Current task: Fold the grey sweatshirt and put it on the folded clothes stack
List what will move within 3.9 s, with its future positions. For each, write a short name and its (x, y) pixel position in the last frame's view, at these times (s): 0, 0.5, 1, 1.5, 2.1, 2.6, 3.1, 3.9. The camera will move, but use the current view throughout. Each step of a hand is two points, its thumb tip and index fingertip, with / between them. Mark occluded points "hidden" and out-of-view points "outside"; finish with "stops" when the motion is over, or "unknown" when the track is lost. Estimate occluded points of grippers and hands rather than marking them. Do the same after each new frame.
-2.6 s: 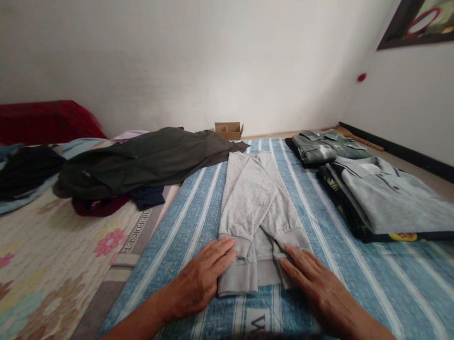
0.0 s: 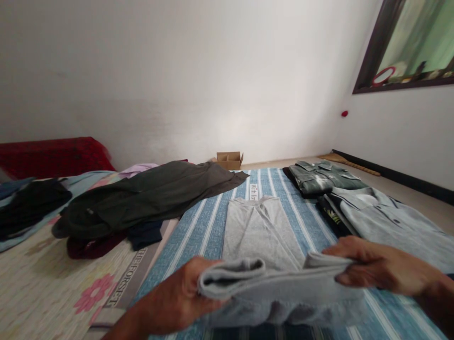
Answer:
grey sweatshirt with black lettering: (266, 260) (260, 233) (259, 229) (260, 233) (263, 226) (263, 225) (262, 224) (261, 219)
left hand: (234, 304)/(244, 302) (239, 202)/(239, 202) (237, 198)/(237, 198) (235, 200)/(234, 202) (268, 229)/(265, 220) (271, 233)/(265, 220) (271, 232)/(266, 219) (270, 228)/(265, 216)
right hand: (343, 290)/(337, 296) (272, 191)/(270, 194) (271, 199)/(269, 195) (271, 199)/(271, 195) (278, 198)/(284, 193) (287, 211)/(293, 205) unknown

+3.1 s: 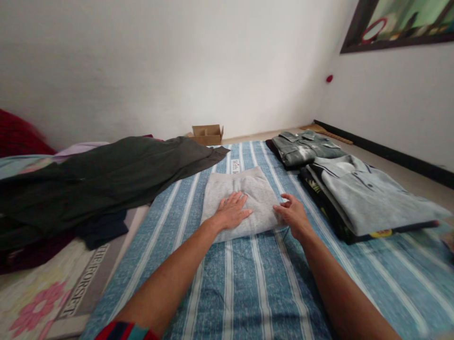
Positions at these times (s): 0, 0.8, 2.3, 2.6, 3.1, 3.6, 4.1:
left hand: (250, 210)/(245, 197) (250, 206)/(245, 194) (254, 208)/(247, 199) (224, 208)/(225, 199) (209, 232)/(204, 224) (209, 232)/(201, 235) (205, 244)/(203, 241)

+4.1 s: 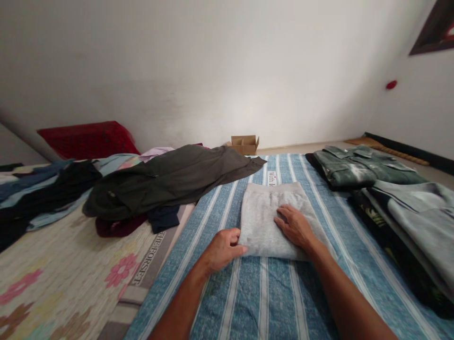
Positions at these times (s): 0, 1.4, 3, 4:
grey sweatshirt with black lettering: (278, 221) (278, 215) (278, 195) (287, 255)
left hand: (245, 250)/(243, 247) (256, 257)/(269, 230) (236, 199)/(238, 200) (251, 240)/(251, 234)
right hand: (275, 217)/(274, 215) (280, 260)/(268, 231) (313, 183)/(295, 173) (321, 224)/(320, 226)

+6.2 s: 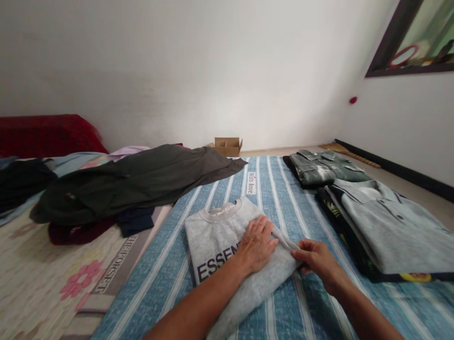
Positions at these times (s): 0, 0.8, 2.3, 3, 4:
grey sweatshirt with black lettering: (238, 257) (242, 261) (256, 252) (254, 247) (398, 216)
left hand: (278, 239)/(275, 224) (213, 249)/(203, 232) (226, 247)/(223, 241) (230, 237)/(231, 225) (366, 209)/(354, 191)
right hand: (291, 252)/(298, 255) (278, 237)/(288, 246) (277, 233)/(273, 235) (273, 213)/(270, 206) (411, 200)/(402, 195)

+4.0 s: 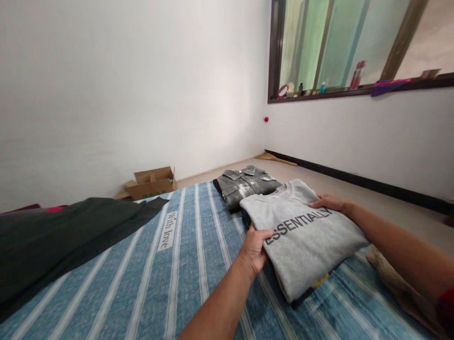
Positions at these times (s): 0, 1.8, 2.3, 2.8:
grey sweatshirt with black lettering: (302, 231) (286, 243) (263, 249) (263, 249)
left hand: (277, 236)/(268, 214) (314, 291)/(308, 284) outside outside

